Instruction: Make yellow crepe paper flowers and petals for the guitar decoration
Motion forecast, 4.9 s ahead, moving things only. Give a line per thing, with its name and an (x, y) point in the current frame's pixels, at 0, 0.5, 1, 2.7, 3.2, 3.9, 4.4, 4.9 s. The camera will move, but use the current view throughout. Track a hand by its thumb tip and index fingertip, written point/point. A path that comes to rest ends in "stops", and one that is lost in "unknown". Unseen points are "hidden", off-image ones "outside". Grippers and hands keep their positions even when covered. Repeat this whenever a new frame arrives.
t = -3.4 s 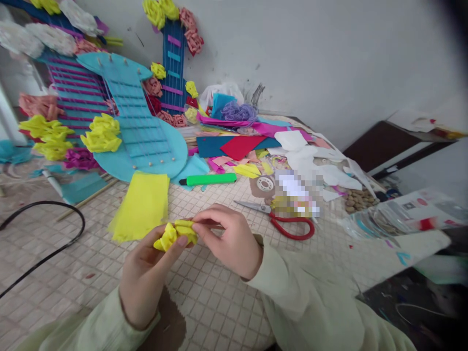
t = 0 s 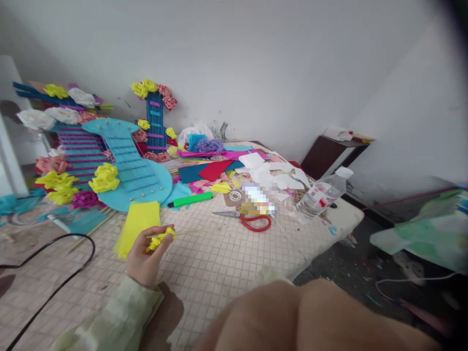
yellow crepe paper flower: (160, 239) (160, 239) (152, 236) (155, 232) (151, 231) (162, 233) (166, 231) (168, 231)
left hand: (170, 235)/(164, 231) (170, 236)/(160, 229) (160, 231)/(153, 229) (156, 229)/(155, 228) (151, 227)/(151, 227) (166, 233)/(166, 229) (162, 231)/(163, 228) (166, 232)/(163, 234)

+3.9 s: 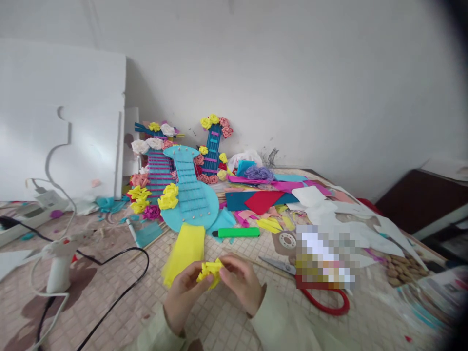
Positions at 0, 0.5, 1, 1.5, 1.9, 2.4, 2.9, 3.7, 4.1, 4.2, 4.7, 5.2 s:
yellow crepe paper flower: (210, 272) (213, 269) (215, 270) (210, 278) (208, 280) (208, 282) (210, 287) (216, 289) (210, 281) (210, 284) stops
left hand: (214, 275)/(213, 267) (210, 270)/(209, 263) (214, 273)/(209, 270) (216, 281)/(211, 273) (213, 280)/(211, 274) (210, 274)/(209, 277) (210, 275)/(211, 281) (215, 285)/(222, 275) (210, 272)/(208, 267) (211, 274)/(210, 270) (210, 273)/(211, 272) (215, 282)/(221, 276)
right hand: (219, 268)/(214, 266) (218, 271)/(216, 265) (219, 274)/(217, 265) (217, 285)/(215, 273) (217, 286)/(216, 279) (215, 286)/(214, 280) (216, 286)/(215, 284) (220, 283)/(219, 282) (213, 287)/(215, 281) (213, 286)/(214, 282) (213, 287)/(214, 285) (215, 283)/(217, 280)

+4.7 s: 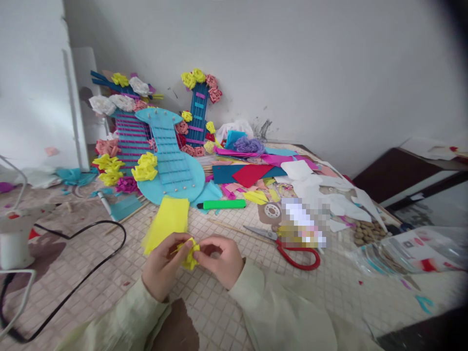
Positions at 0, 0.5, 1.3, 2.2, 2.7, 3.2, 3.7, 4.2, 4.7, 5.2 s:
yellow crepe paper flower: (189, 253) (191, 254) (188, 252) (196, 250) (194, 250) (195, 246) (190, 245) (191, 253) stops
left hand: (191, 243)/(192, 242) (195, 250)/(202, 244) (195, 245)/(192, 239) (191, 252)/(202, 248) (191, 250)/(199, 245) (187, 246)/(192, 242) (188, 243)/(190, 240) (194, 254)/(198, 239) (196, 246)/(194, 237) (195, 247)/(194, 242)
right hand: (194, 255)/(195, 254) (196, 251)/(198, 249) (194, 255)/(196, 248) (195, 259)/(196, 250) (196, 257)/(196, 251) (198, 252)/(196, 248) (198, 252)/(190, 250) (198, 250)/(201, 247) (197, 251)/(197, 242) (196, 252)/(197, 246)

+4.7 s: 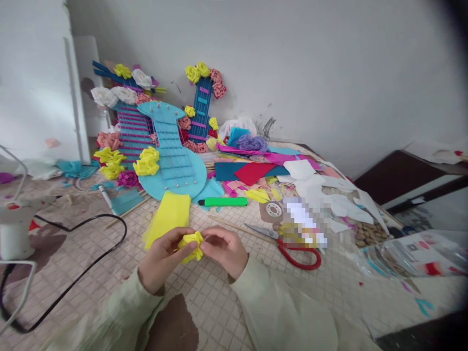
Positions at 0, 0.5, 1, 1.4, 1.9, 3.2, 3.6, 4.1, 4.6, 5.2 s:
yellow crepe paper flower: (192, 246) (192, 247) (194, 246) (194, 250) (191, 251) (192, 245) (194, 248) (196, 248) (197, 249) (224, 217)
left hand: (197, 242)/(195, 233) (196, 244)/(195, 238) (195, 247)/(200, 240) (193, 242)/(193, 240) (195, 242)/(195, 241) (198, 245)/(195, 234) (195, 241)/(200, 233) (188, 232)/(196, 231) (186, 252)/(194, 234) (196, 260)/(206, 259)
right hand: (198, 248)/(198, 239) (197, 249)/(198, 243) (199, 251)/(200, 247) (198, 252)/(197, 246) (197, 248)/(198, 247) (193, 253)/(195, 244) (202, 245)/(200, 241) (204, 237)/(204, 240) (204, 255)/(205, 248) (225, 226)/(232, 218)

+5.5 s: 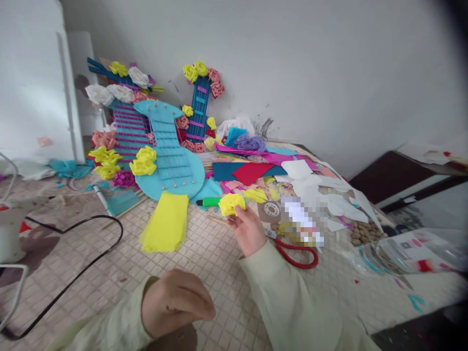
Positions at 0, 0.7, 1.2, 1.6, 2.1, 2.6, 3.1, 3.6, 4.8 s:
yellow crepe paper flower: (232, 205) (221, 214) (221, 216) (211, 231) (195, 238) (198, 246) (195, 249) (192, 256) (191, 245)
left hand: (212, 312)/(224, 317) (176, 236)/(178, 238) (179, 233)/(170, 263) (201, 263)/(199, 239) (193, 247)/(193, 233) (198, 249)/(198, 245) (197, 246)/(196, 249) (196, 243)/(197, 255) (195, 259)/(189, 226)
right hand: (236, 206)/(237, 206) (226, 215)/(227, 214) (226, 216)/(227, 215) (214, 238)/(219, 229) (211, 250)/(208, 231) (192, 264)/(197, 233) (192, 266)/(193, 236) (190, 275)/(188, 241) (213, 229)/(200, 236)

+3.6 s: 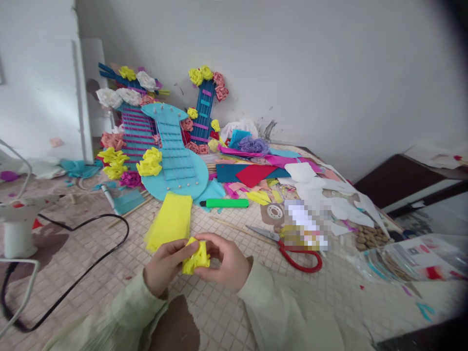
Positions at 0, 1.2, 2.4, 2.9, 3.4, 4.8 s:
yellow crepe paper flower: (196, 255) (196, 245) hidden hidden (179, 211) (167, 229)
white hot glue gun: (18, 225) (18, 225) hidden (11, 184) (233, 239) (235, 237)
left hand: (201, 243)/(201, 255) (199, 259)/(194, 226) unknown
right hand: (194, 274)/(192, 241) (217, 229)/(204, 236) unknown

